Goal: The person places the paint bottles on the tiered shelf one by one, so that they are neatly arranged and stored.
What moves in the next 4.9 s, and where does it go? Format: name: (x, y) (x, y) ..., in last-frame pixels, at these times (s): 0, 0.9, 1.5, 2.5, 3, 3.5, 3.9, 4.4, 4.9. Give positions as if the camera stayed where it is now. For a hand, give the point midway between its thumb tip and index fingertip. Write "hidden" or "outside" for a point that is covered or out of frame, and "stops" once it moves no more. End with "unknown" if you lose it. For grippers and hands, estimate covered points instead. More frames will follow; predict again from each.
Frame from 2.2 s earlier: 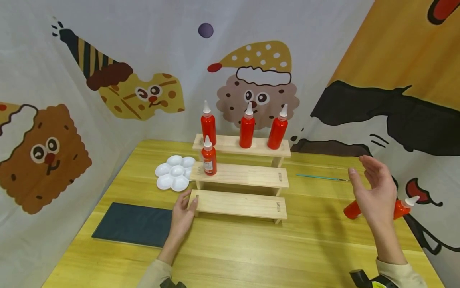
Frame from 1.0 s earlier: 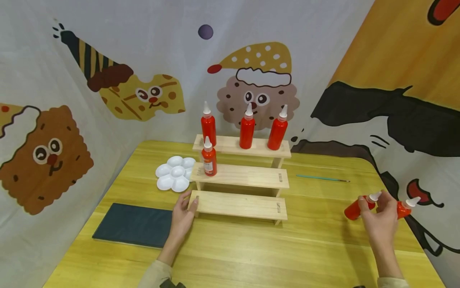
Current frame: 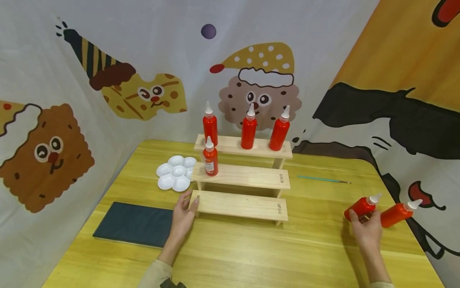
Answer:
red paint bottle with white nozzle: (362, 207) (351, 197) (338, 186) (305, 166) (275, 157) (256, 159) (247, 161) stops
right hand: (363, 211) (348, 199) (333, 186) (298, 167) (271, 160) (252, 164) (244, 166) (242, 165) (255, 166)

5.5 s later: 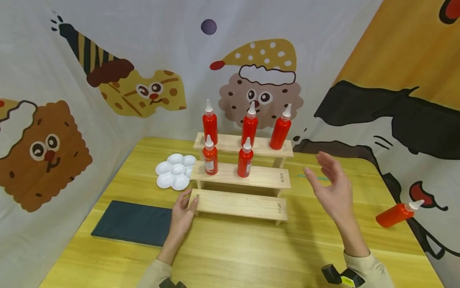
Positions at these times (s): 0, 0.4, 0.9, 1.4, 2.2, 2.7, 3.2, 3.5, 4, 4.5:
red paint bottle with white nozzle: (395, 214) (395, 214) (395, 214) (395, 214) (398, 213) (395, 213) (392, 206) (386, 199) (367, 188) (335, 170)
right hand: (315, 162) (357, 167) (407, 187) (424, 205) (406, 210) (398, 215) (395, 206) (385, 199) (360, 187) (328, 173)

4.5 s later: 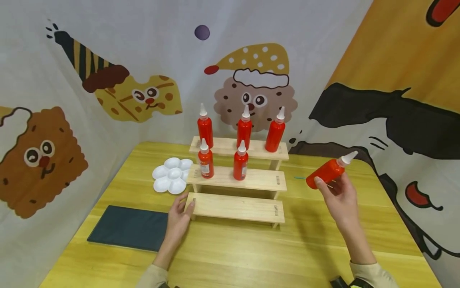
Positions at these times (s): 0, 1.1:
red paint bottle with white nozzle: (328, 172) (273, 167)
right hand: (323, 174) (271, 168)

